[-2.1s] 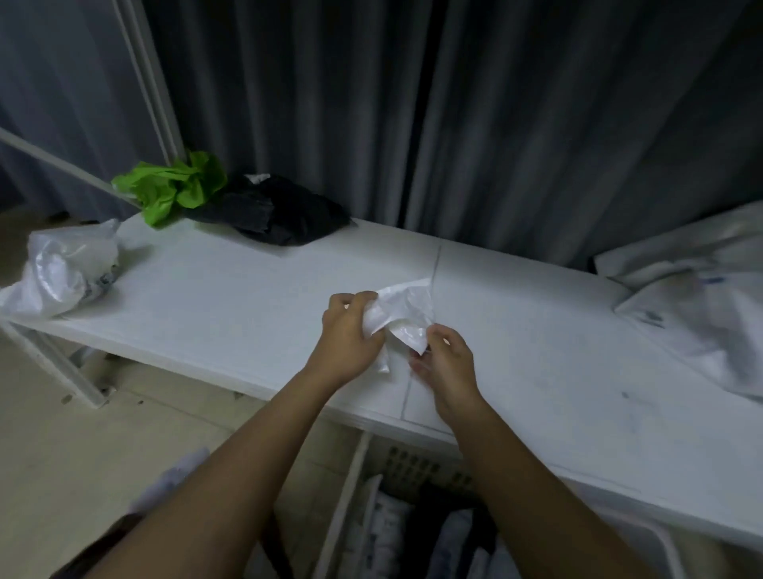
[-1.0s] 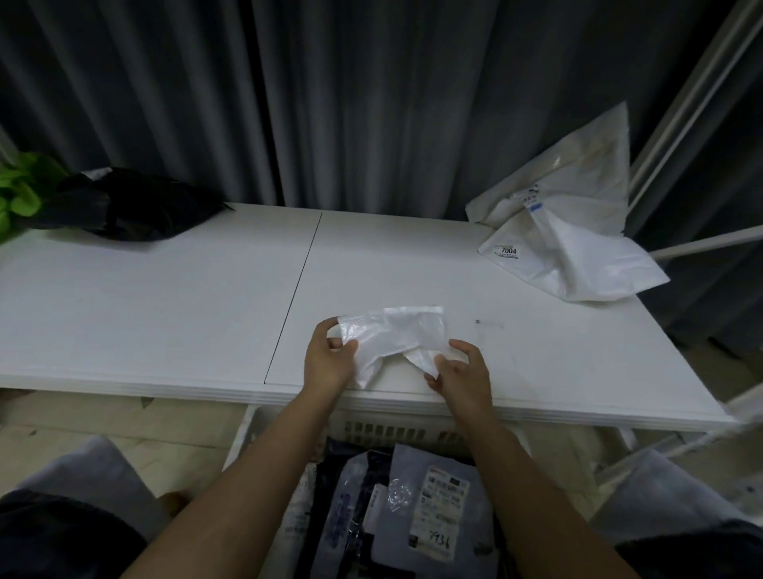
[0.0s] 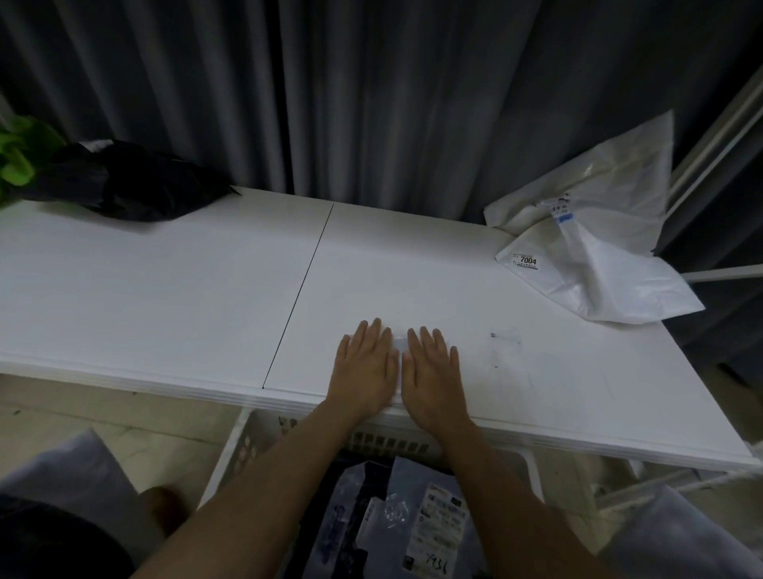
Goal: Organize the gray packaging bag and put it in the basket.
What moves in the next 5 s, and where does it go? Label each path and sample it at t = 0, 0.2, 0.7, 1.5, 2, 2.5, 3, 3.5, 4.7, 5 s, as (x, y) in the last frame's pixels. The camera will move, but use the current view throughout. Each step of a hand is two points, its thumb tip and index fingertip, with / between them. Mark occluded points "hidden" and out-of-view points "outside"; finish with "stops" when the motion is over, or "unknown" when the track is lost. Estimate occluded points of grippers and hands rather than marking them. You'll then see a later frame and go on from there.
small white packaging bag: (399, 362) (397, 357) (396, 365) (393, 367) (393, 367) (390, 363) (398, 398) (424, 460) (457, 527) (457, 527)
left hand: (394, 347)/(387, 322) (394, 357)/(386, 328) (397, 359)/(392, 331) (397, 362)/(389, 330) (395, 363)/(390, 329) (397, 360)/(387, 327) (377, 395)/(360, 343) (382, 478)/(372, 455) (259, 406)/(267, 392) (62, 362)/(75, 341)
right hand: (409, 356)/(412, 328) (404, 355)/(408, 326) (404, 358)/(402, 329) (401, 357)/(401, 332) (399, 360)/(402, 329) (395, 359)/(403, 329) (417, 411)/(448, 362) (475, 516)/(491, 483) (299, 431)/(293, 406) (116, 358)/(113, 353)

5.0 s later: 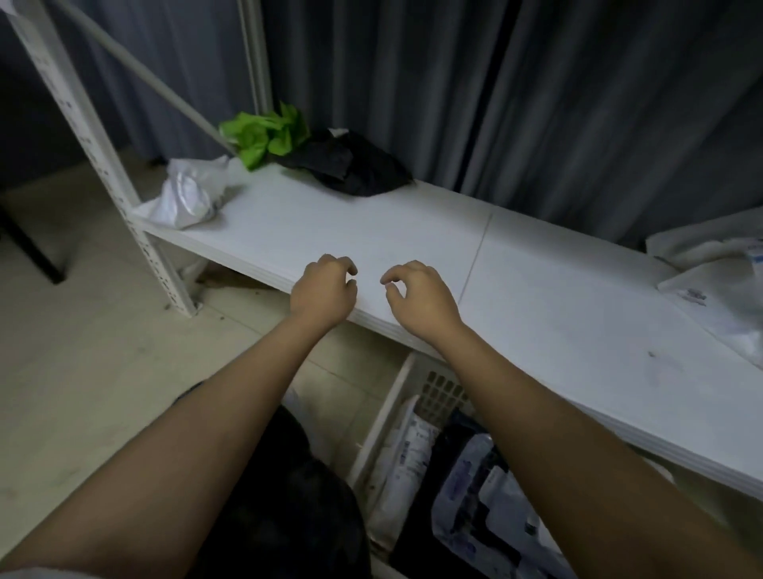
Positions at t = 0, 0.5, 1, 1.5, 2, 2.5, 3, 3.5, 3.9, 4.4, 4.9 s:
glossy white mailer labeled 6403: (187, 193) (187, 193) (191, 187) (193, 184) (213, 184) (357, 198) (519, 290) (547, 328) (563, 329) (550, 332) (547, 345)
left hand: (349, 276)/(351, 266) (227, 207)/(183, 183) (202, 203)/(198, 198) (235, 206)/(193, 163) (192, 180)/(188, 174) (307, 178)/(308, 177) (492, 258)/(499, 258) (484, 345)/(510, 329) (559, 317)/(541, 300) (556, 317)/(544, 294) (549, 326)/(539, 301)
right hand: (390, 281)/(381, 278) (277, 213)/(272, 215) (291, 219)/(284, 222) (277, 210)/(271, 210) (262, 214)/(258, 211) (379, 210)/(400, 143) (549, 310)/(564, 266) (593, 390)/(574, 336) (594, 357)/(590, 335) (601, 344)/(620, 318) (613, 363)/(633, 346)

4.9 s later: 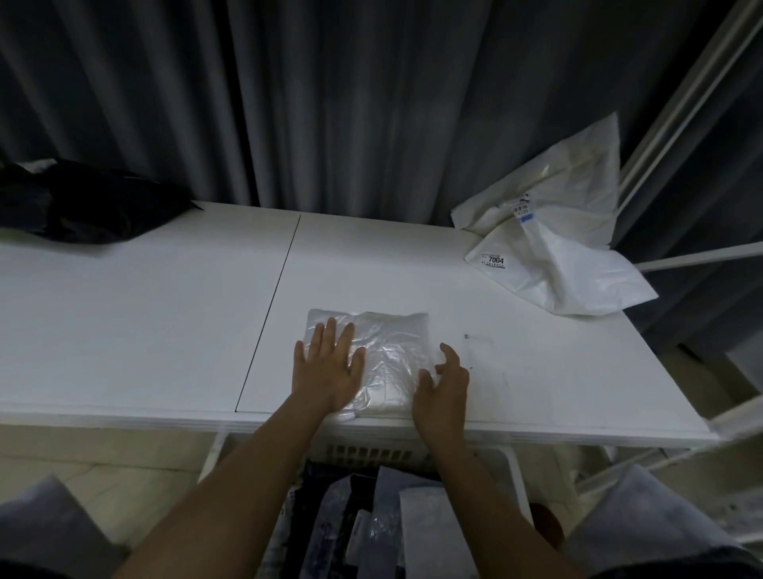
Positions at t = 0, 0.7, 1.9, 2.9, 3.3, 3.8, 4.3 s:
left hand: (360, 349)/(348, 320) (369, 347)/(364, 313) (367, 351)/(364, 315) stops
right hand: (428, 369)/(443, 342) (360, 353)/(380, 323) (375, 349)/(384, 318) (375, 353)/(382, 322) stops

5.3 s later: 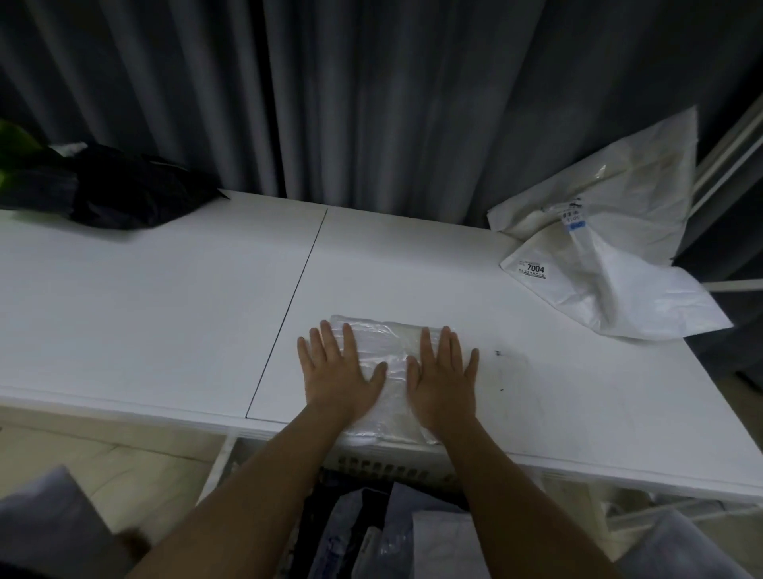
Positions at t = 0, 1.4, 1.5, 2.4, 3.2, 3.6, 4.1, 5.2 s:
small white packaging bag: (448, 547) (448, 547) (448, 547) (434, 505) (455, 578) outside outside hidden
glossy white mailer labeled 6403: (389, 380) (387, 336) (374, 350) (375, 368) (375, 368) (375, 368) (378, 430) (438, 577)
left hand: (381, 358)/(343, 319) (324, 296)/(318, 290) (324, 317)/(302, 294) (380, 509)/(396, 499) (375, 537)/(382, 538) (377, 455)/(379, 462) (331, 391)/(304, 385) outside/(401, 531)
right hand: (412, 357)/(428, 326) (470, 348)/(496, 313) (481, 390)/(476, 376) (463, 526)/(467, 530) (415, 576)/(422, 541) (410, 473)/(409, 477) (428, 411)/(457, 405) outside/(425, 554)

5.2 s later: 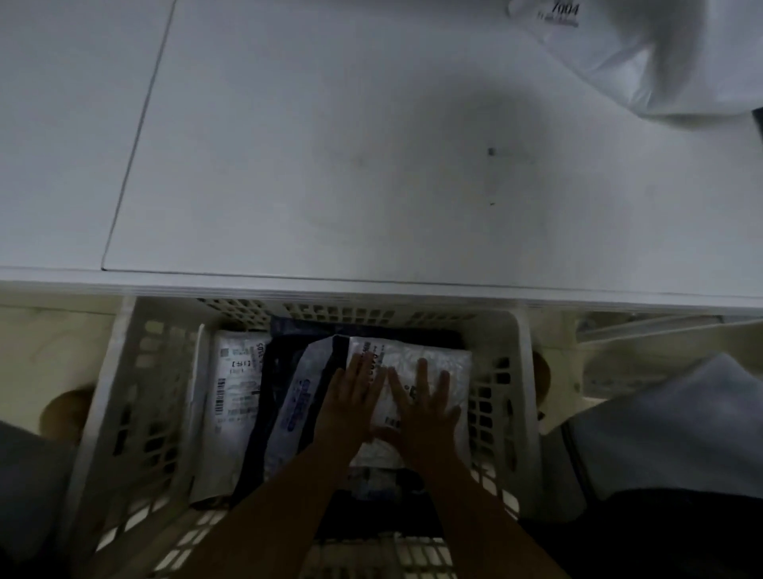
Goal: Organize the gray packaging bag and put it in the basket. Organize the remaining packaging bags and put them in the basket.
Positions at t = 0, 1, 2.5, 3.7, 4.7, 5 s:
black mailer labeled 3004: outside outside outside outside (345, 127) (373, 95)
left hand: (377, 469)/(371, 363) (282, 357)/(279, 354) outside outside (69, 296)/(52, 113) (97, 208)/(86, 81)
right hand: (365, 435)/(397, 380) (283, 368)/(302, 365) outside outside (398, 228)/(367, 118) (440, 216)/(416, 71)

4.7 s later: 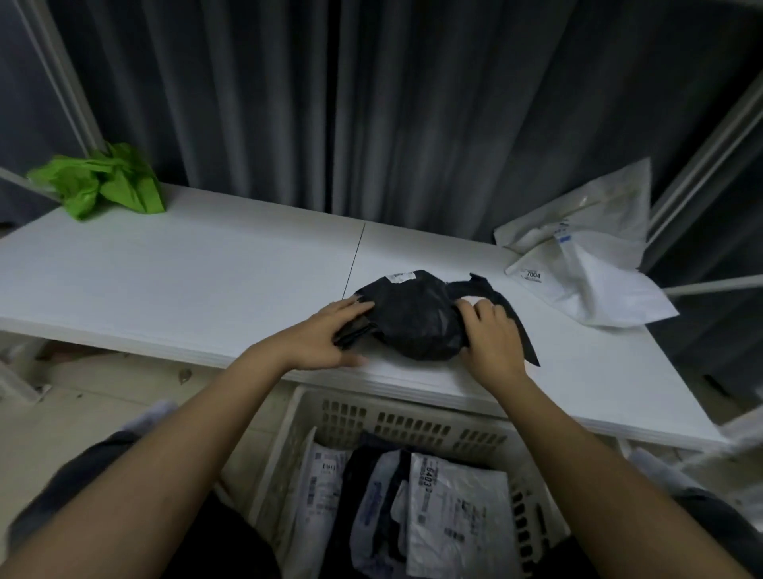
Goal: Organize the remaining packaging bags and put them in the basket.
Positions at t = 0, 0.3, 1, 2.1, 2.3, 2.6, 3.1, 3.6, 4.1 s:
black mailer labeled 3004: (427, 315) (451, 305) (443, 327) (441, 334) (445, 336) (443, 341) stops
left hand: (362, 360)/(371, 303) (389, 331)/(385, 296) (414, 335)/(390, 332) (431, 309)/(416, 295) (431, 321)/(425, 290) (429, 332)/(420, 299) (431, 339)/(419, 310) (415, 280)/(411, 272) (381, 270)/(373, 278)
right hand: (472, 355)/(462, 313) (491, 351)/(482, 302) (453, 309)/(463, 317) (446, 306)/(445, 280) (434, 315)/(438, 295) (431, 334)/(438, 321) (426, 342)/(433, 316) (475, 296)/(468, 289) (507, 296)/(511, 294)

